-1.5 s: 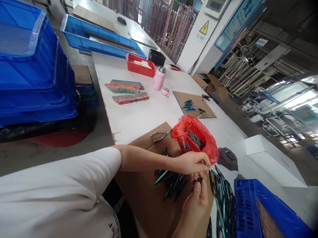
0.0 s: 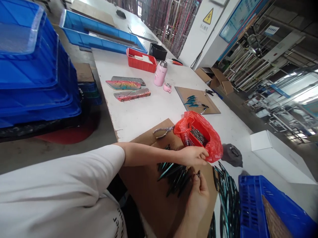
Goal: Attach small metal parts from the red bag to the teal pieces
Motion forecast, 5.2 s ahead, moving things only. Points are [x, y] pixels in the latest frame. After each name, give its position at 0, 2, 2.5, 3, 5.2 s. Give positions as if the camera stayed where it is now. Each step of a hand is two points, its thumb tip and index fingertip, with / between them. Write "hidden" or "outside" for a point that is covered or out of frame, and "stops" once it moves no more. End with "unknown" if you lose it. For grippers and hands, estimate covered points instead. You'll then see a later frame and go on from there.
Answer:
teal fishing lure: hidden [202, 182] [201, 182] [208, 186] [208, 189]
left hand: [206, 164]/[208, 158] [211, 131]/[210, 128] [206, 148]/[208, 147] [205, 170]/[208, 170] [202, 172]/[201, 176]
right hand: [196, 176]/[198, 171] [206, 180]/[208, 176] [202, 177]/[203, 174] [208, 181]/[206, 180] [210, 183]/[209, 181]

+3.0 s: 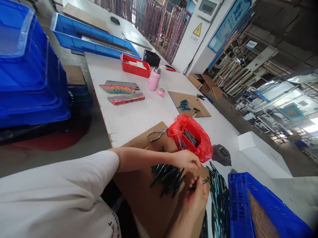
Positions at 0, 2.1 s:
left hand: [197, 169]/[199, 169] [193, 172]/[193, 175]

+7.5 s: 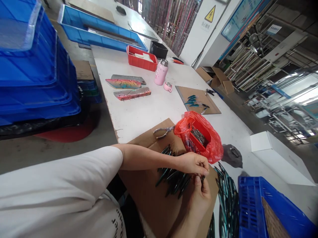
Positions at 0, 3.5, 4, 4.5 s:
teal fishing lure: [202, 180] [190, 184] stops
left hand: [208, 175]/[206, 173] [201, 138]/[203, 139] [211, 135]/[208, 136] [211, 143]/[209, 143]

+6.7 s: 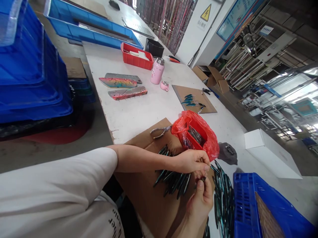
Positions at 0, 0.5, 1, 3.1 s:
teal fishing lure: hidden hidden [201, 179] [181, 175]
left hand: [211, 169]/[207, 166] [210, 170]/[208, 167] [209, 170]/[208, 168] [197, 151]/[199, 152]

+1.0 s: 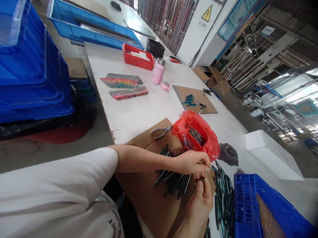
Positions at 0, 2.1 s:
teal fishing lure: [202, 180] [182, 176]
left hand: [210, 171]/[208, 169] [197, 152]/[200, 152]
right hand: [200, 182]/[204, 174] [180, 173]/[182, 168]

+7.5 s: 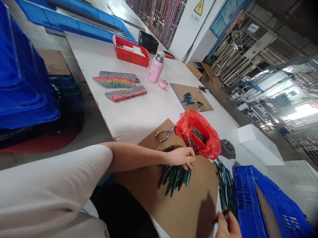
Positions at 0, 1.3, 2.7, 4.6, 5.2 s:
teal fishing lure: hidden [191, 173] [192, 175] [195, 182] hidden
teal fishing lure: hidden hidden hidden [208, 182] [201, 178]
left hand: [197, 161]/[194, 160] [197, 159]/[196, 156] [196, 159]/[197, 154] [211, 129]/[210, 127] [205, 166]/[198, 163]

